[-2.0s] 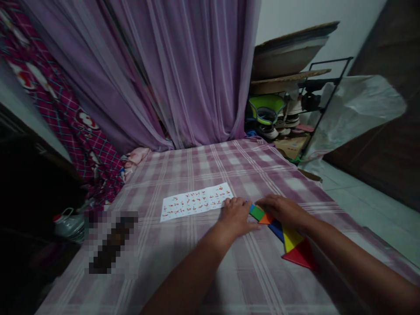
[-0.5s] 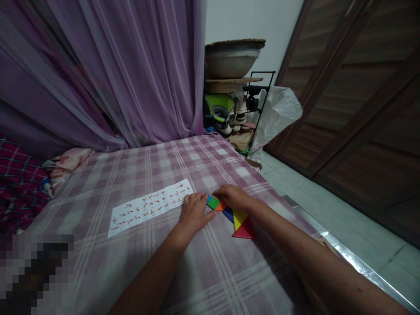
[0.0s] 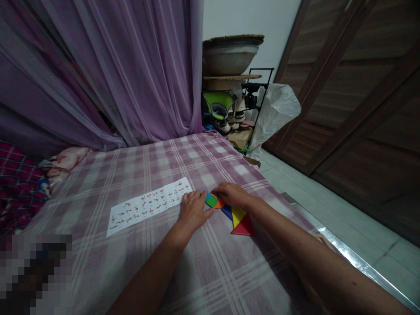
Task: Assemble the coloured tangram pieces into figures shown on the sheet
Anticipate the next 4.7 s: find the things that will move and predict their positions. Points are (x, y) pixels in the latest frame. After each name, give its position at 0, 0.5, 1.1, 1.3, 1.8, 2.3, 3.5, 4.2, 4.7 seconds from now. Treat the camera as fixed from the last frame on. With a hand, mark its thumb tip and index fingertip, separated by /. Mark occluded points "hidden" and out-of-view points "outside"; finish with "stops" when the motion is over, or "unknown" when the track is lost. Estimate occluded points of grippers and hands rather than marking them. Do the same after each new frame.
left hand: (213, 208)/(210, 195) (215, 210)/(209, 196) (215, 210)/(208, 197) (214, 210)/(209, 195) (194, 218)/(199, 209) (205, 214)/(207, 202) (210, 218)/(208, 203) (210, 218)/(208, 203) (206, 215)/(208, 203)
right hand: (219, 196)/(211, 196) (218, 197)/(210, 197) (217, 195)/(209, 196) (219, 193)/(212, 192) (235, 192)/(226, 189) (217, 196)/(210, 194) (214, 196)/(211, 197) (214, 196)/(211, 196) (216, 194)/(211, 193)

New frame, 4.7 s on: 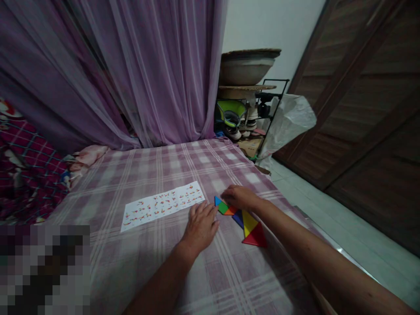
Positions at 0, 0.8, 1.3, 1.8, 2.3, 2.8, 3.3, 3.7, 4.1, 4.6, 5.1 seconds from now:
left hand: (217, 220)/(219, 208) (221, 223)/(220, 208) (220, 223)/(219, 208) (217, 220)/(219, 207) (217, 220)/(219, 207) (214, 219)/(219, 209) (214, 219)/(219, 209) (214, 218)/(217, 211) (212, 229)/(214, 218) (228, 251)/(233, 238) (234, 236)/(244, 229)
right hand: (227, 200)/(221, 198) (227, 201)/(220, 201) (227, 201)/(221, 202) (227, 201)/(220, 200) (232, 199)/(223, 198) (242, 198)/(231, 195) (225, 200)/(219, 199) (240, 197)/(231, 191) (271, 215)/(259, 207) (260, 242)/(260, 220) (261, 244)/(258, 220)

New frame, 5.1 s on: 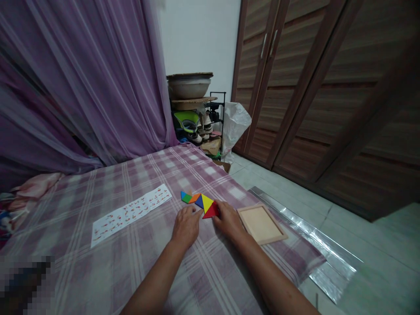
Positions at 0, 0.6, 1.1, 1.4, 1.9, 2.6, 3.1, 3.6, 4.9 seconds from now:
left hand: (196, 218)/(204, 211) (197, 218)/(203, 210) (197, 217)/(202, 209) (197, 216)/(201, 208) (196, 217)/(202, 207) (197, 210)/(201, 202) (200, 207)/(203, 194) (198, 209)/(203, 202) (202, 215)/(204, 204)
right hand: (216, 217)/(213, 201) (214, 217)/(212, 200) (210, 219)/(207, 199) (211, 218)/(207, 200) (211, 218)/(205, 199) (210, 218)/(204, 198) (210, 218)/(204, 198) (210, 219)/(205, 198) (211, 215)/(206, 202)

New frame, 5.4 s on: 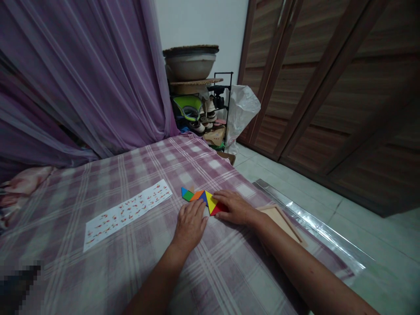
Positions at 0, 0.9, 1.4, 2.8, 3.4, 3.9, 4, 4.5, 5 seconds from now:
left hand: (205, 216)/(207, 204) (119, 285)/(127, 266) (167, 241)/(169, 222) (188, 227)/(187, 214) (158, 296)/(165, 274) outside/(125, 296) outside/(124, 296) outside/(123, 302) (119, 309)/(123, 285)
right hand: (216, 214)/(210, 199) (191, 267)/(183, 265) (214, 229)/(209, 218) (220, 222)/(219, 207) (213, 236)/(207, 239) (196, 266)/(192, 267) (181, 286)/(178, 287) (174, 277)/(170, 279) (196, 246)/(191, 248)

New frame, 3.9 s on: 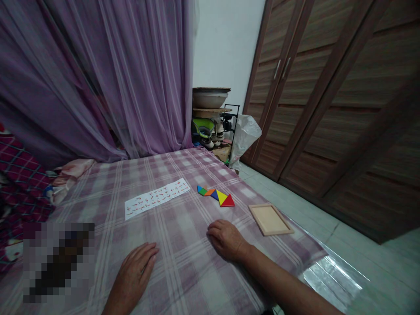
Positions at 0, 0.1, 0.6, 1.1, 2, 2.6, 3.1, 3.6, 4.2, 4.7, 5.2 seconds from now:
red large triangle: (228, 202) (228, 202) (228, 202) (228, 202) (228, 202) (228, 202) hidden hidden hidden (156, 228) (144, 234)
yellow large triangle: (221, 197) (221, 197) (221, 197) (221, 197) (221, 197) (221, 197) (221, 196) (219, 193) (194, 205) (181, 206) (158, 213)
dark blue medium triangle: (215, 195) (215, 195) (215, 195) (215, 195) (215, 195) (215, 195) (215, 195) (215, 198) (192, 226) (161, 243) (153, 245)
orange parallelogram: (209, 192) (209, 192) (209, 192) (209, 192) (209, 192) (209, 192) (210, 193) (211, 194) (188, 221) (152, 229) (142, 231)
green square: (203, 192) (203, 192) (203, 192) (203, 192) (203, 192) (203, 192) (204, 193) hidden hidden (150, 244) (148, 254)
light blue small triangle: (199, 188) (199, 188) (199, 188) (199, 188) (199, 188) (199, 188) (200, 188) (200, 186) (174, 211) (138, 246) hidden
left hand: (155, 260)/(158, 251) (154, 257)/(157, 251) (153, 259)/(157, 253) (153, 261)/(155, 245) (154, 234)/(158, 230) (173, 220)/(174, 213) (208, 198)/(207, 185) (213, 197)/(213, 189) (187, 225)/(189, 215) (144, 248)/(142, 233) (154, 248)/(154, 233)
right hand: (211, 236)/(208, 237) (201, 247)/(198, 248) (196, 240)/(191, 243) (210, 223)/(206, 226) (210, 222)/(206, 225) (213, 222)/(207, 226) (220, 203)/(222, 191) (219, 201)/(219, 197) (193, 229)/(187, 215) (157, 222)/(151, 216) (151, 234)/(148, 225)

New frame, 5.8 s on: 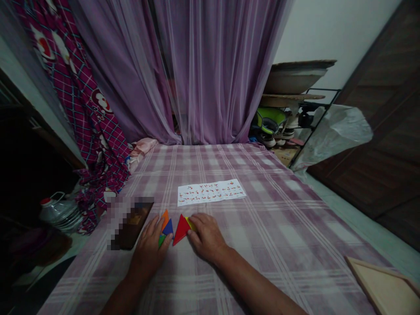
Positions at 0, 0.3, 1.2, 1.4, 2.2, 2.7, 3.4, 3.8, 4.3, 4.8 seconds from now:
red large triangle: (181, 229) (180, 229) (180, 234) (180, 237) (173, 237) (178, 233) (188, 247) (189, 243) (196, 243) (217, 254)
yellow large triangle: (190, 222) (191, 225) (188, 225) (188, 225) (188, 225) (188, 225) (188, 225) (202, 231) (203, 229) (218, 235)
dark blue medium triangle: (168, 228) (171, 229) hidden hidden (168, 229) (168, 229) (174, 235) (177, 238) (189, 247) (209, 261)
orange parallelogram: (165, 218) (165, 216) (164, 217) (164, 217) (164, 217) (164, 217) (164, 217) (168, 214) (186, 222) (201, 226)
white sheet of tangram figures: (211, 192) (211, 192) (208, 192) (212, 193) (222, 199) stops
left hand: (166, 231)/(163, 216) (182, 243)/(182, 223) (183, 232)/(184, 218) (184, 234)/(183, 220) (172, 249)/(166, 228) (188, 266)/(189, 241) (192, 245)/(196, 228) (183, 235)/(182, 218) (199, 248)/(194, 225) (216, 266)/(216, 239)
right hand: (190, 230)/(188, 217) (198, 226)/(194, 219) (241, 192)/(244, 184) (245, 196)/(246, 187) (246, 224)/(242, 212) (246, 224)/(240, 214) (245, 224)/(239, 216) (215, 241)/(208, 226) (205, 250)/(199, 236) (227, 255)/(217, 241)

